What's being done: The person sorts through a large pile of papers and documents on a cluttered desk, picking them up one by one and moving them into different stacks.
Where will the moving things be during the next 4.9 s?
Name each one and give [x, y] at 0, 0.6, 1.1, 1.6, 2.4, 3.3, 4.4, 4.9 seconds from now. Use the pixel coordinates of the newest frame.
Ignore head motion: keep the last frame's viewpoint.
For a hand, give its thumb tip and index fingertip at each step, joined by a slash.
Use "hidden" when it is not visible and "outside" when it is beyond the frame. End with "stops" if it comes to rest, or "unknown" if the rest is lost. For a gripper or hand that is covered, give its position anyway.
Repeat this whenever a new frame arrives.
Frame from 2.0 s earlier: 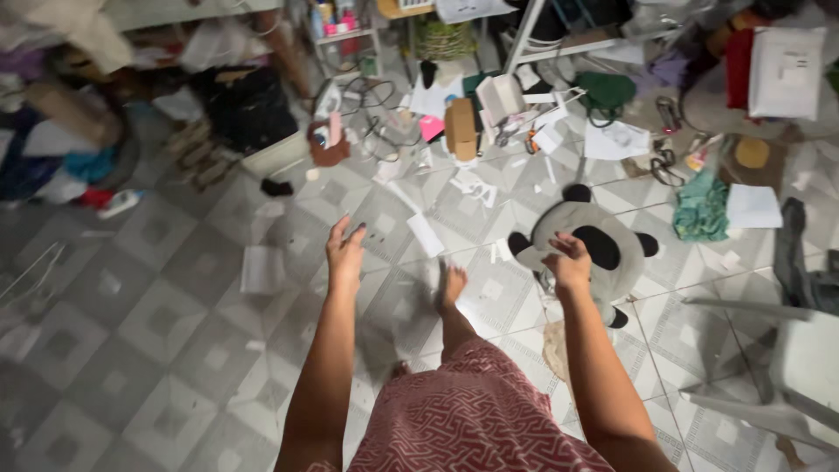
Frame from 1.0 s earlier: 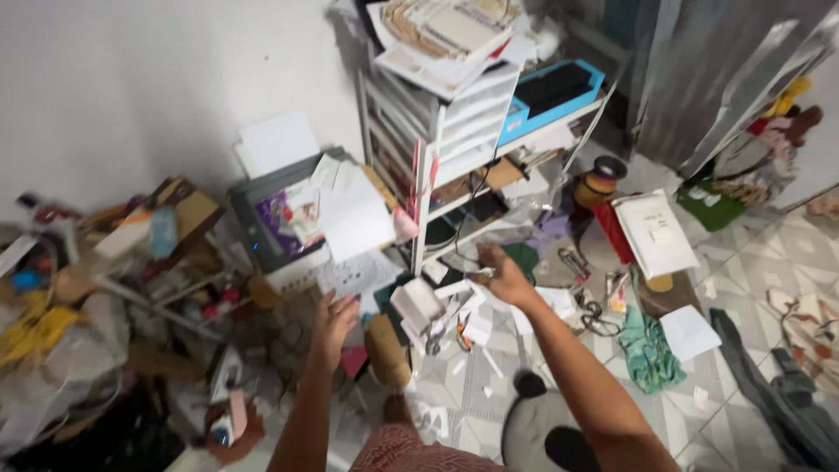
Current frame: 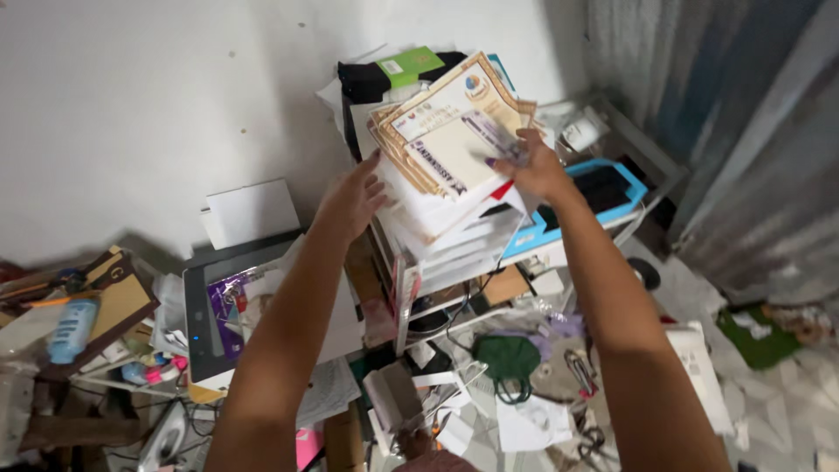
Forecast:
left hand: [372, 155]/[368, 174] [388, 211]/[384, 195] [340, 203]/[354, 198] [158, 268]/[158, 255] [292, 340]/[283, 324] [282, 314]/[253, 297] [314, 334]/[298, 314] [294, 365]/[302, 373]
right hand: [494, 166]/[521, 130] [453, 231]/[451, 163] [468, 217]/[463, 174] [463, 223]/[453, 170] [320, 324]/[309, 301] [315, 302]/[328, 272] [358, 275]/[363, 274] [365, 325]/[368, 327]

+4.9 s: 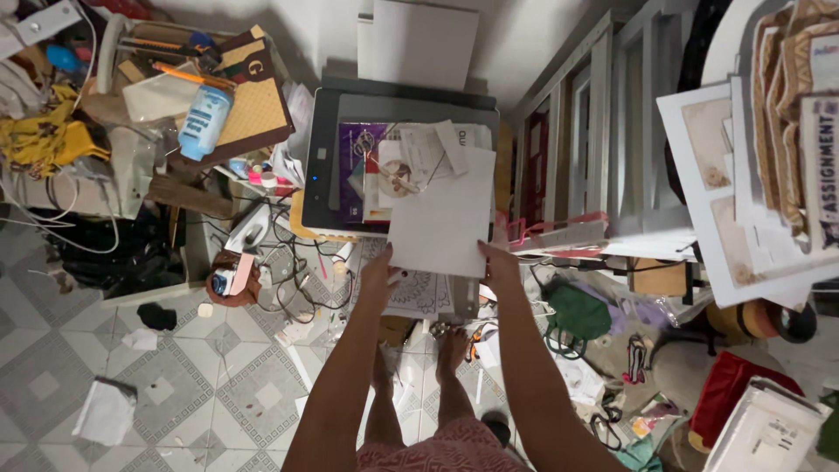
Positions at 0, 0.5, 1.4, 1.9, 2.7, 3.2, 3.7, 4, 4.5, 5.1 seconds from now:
large blank white sheet: [442, 216] [431, 173] [444, 219] [403, 255] [478, 150] [417, 19] [411, 13] [407, 27] [420, 41] [416, 41]
left hand: [392, 248]/[395, 256] [346, 195]/[374, 200] [402, 256]/[425, 235] [348, 277]/[355, 265] [333, 269]/[313, 245] [323, 264]/[318, 263] [326, 275]/[327, 274] [327, 273]/[329, 273] [371, 245]/[338, 223] [381, 235]/[337, 203]
right hand: [479, 242]/[478, 242] [490, 163]/[476, 160] [415, 318]/[423, 294] [439, 287]/[462, 214] [537, 134]/[546, 107] outside outside outside [449, 5]/outside [444, 21]/[443, 2]

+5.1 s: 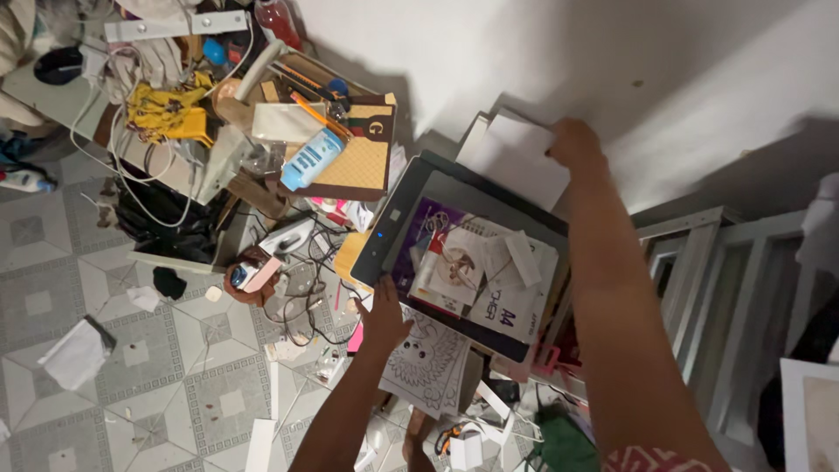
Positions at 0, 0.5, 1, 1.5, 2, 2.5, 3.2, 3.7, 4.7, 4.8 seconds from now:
large blank white sheet: [518, 157] [528, 142] [526, 153] [515, 164] [528, 179] stops
stack of certificates with assignment booklet: outside outside outside outside outside outside outside outside [395, 211] [373, 228]
left hand: [413, 322]/[385, 275] [416, 326]/[385, 271] [414, 326]/[385, 269] [412, 325]/[377, 266] [388, 325]/[365, 262] [429, 311]/[421, 267] outside outside [364, 310]/[327, 265] [336, 324]/[300, 299]
right hand: [551, 152]/[556, 135] [565, 131]/[578, 112] [557, 154]/[568, 141] [532, 173]/[538, 162] [506, 214]/[533, 200] outside outside outside outside [517, 470]/[520, 464]

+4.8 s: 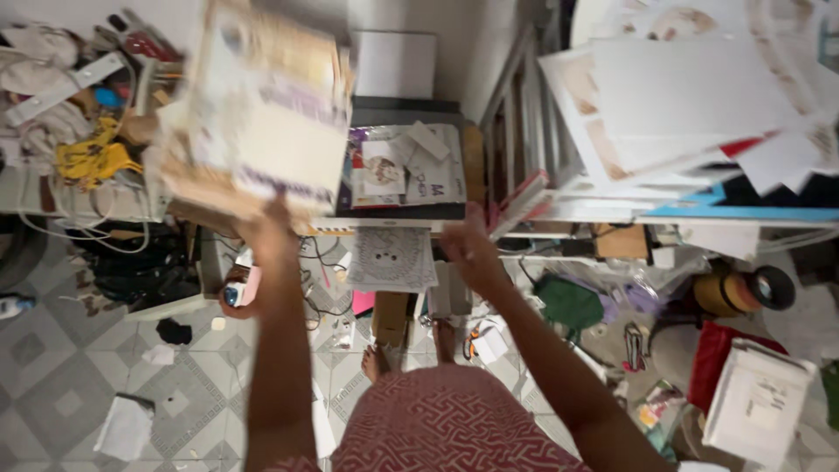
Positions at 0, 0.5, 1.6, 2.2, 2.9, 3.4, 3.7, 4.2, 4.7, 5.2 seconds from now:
stack of certificates with assignment booklet: [260, 115] [303, 222] [339, 197] stops
small blank white sheets: [682, 102] [682, 102] [682, 102] [682, 102] [724, 105] [703, 112] [719, 113] [753, 86] [716, 102] [736, 105]
left hand: [271, 200]/[242, 200] [329, 260]/[324, 265] [430, 172]/[427, 177] [556, 156]/[553, 158] [602, 119]/[585, 143] [618, 116]/[595, 146] [629, 106]/[625, 131] [636, 96]/[628, 116] [662, 126]/[659, 105] [636, 165]/[664, 129]
right hand: [449, 245]/[449, 239] [424, 266]/[429, 246] [479, 220]/[489, 205] [579, 155]/[638, 108] [767, 114]/[746, 149] [743, 137]/[740, 135] [678, 170]/[689, 152] [770, 123]/[767, 123] [688, 152]/[684, 147] [679, 118]/[690, 125]

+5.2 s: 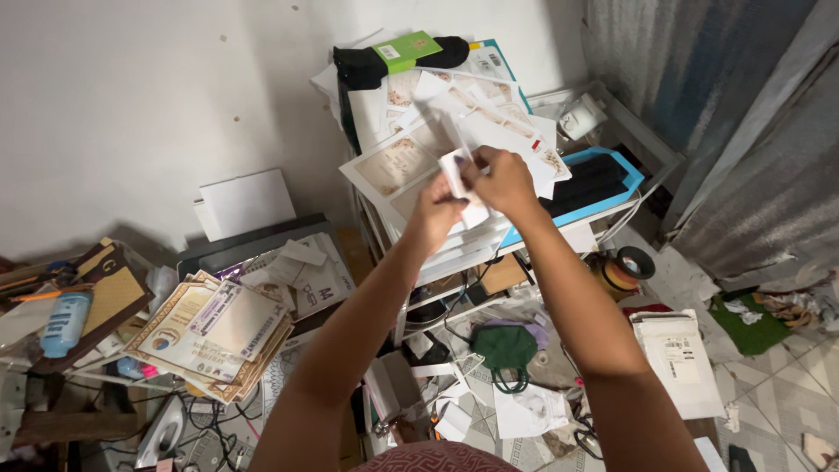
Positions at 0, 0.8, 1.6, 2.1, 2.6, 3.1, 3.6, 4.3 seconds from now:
small blank white sheets: [485, 142] [530, 95] [442, 166] [445, 170] [455, 150] [429, 171] [431, 173] [474, 125]
sheet with two round couple photos: [464, 187] [506, 224] [447, 355] stops
left hand: [463, 204]/[467, 172] [500, 304]/[503, 257] [427, 180]/[418, 180] [401, 164]/[397, 159] [376, 131]/[394, 138] [371, 150]/[383, 156] [369, 140]/[398, 148] [428, 127]/[421, 113]
right hand: [461, 162]/[474, 164] [568, 93]/[576, 98] [432, 227]/[433, 211] [510, 160]/[518, 152] [557, 141]/[560, 134] [566, 125]/[566, 113] [483, 96]/[468, 97] [520, 129]/[529, 90]

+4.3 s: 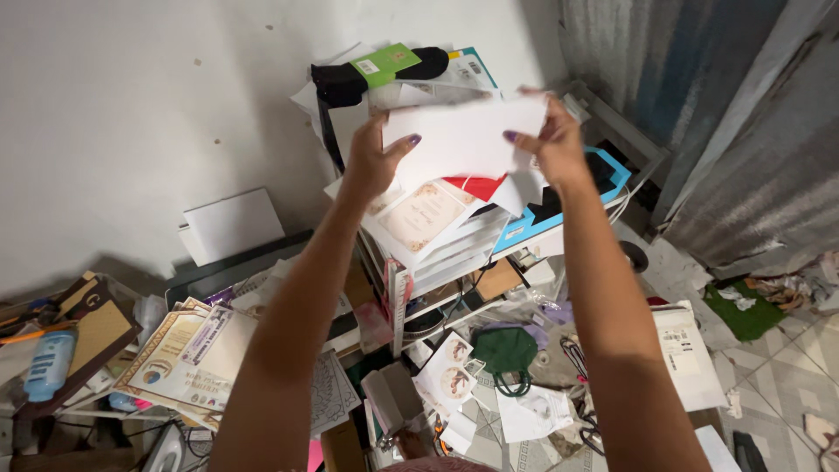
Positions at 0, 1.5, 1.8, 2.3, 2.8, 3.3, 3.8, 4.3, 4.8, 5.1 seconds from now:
stack of certificates with assignment booklet: [187, 361] [187, 361] [187, 361] [215, 345] [184, 354] stops
small blank white sheets: [461, 138] [266, 235] [280, 343] [213, 332] stops
four-panel floral invitation sheet: [422, 210] [422, 210] [422, 210] [422, 210] [422, 210] [410, 172] [426, 183] [416, 201] [405, 202] [415, 192]
red and white photo paper pack: [477, 186] [477, 186] [477, 186] [477, 186] [477, 186] [477, 186] [488, 178] [488, 192] [544, 153] [544, 140]
left hand: [416, 141]/[409, 127] [190, 237]/[175, 229] [167, 382]/[177, 398] [221, 383]/[226, 395] [278, 283]/[258, 278] [380, 210]/[377, 224] [361, 199]/[359, 195] [346, 198]/[343, 194] [312, 200]/[317, 195] [319, 197]/[328, 199]
right hand: [507, 139]/[514, 100] [346, 241]/[347, 230] [330, 340]/[335, 330] [303, 345]/[308, 346] [417, 299]/[403, 283] [476, 241]/[480, 180] [485, 228]/[488, 202] [484, 222]/[475, 205] [584, 145]/[573, 147] [546, 161]/[538, 126]

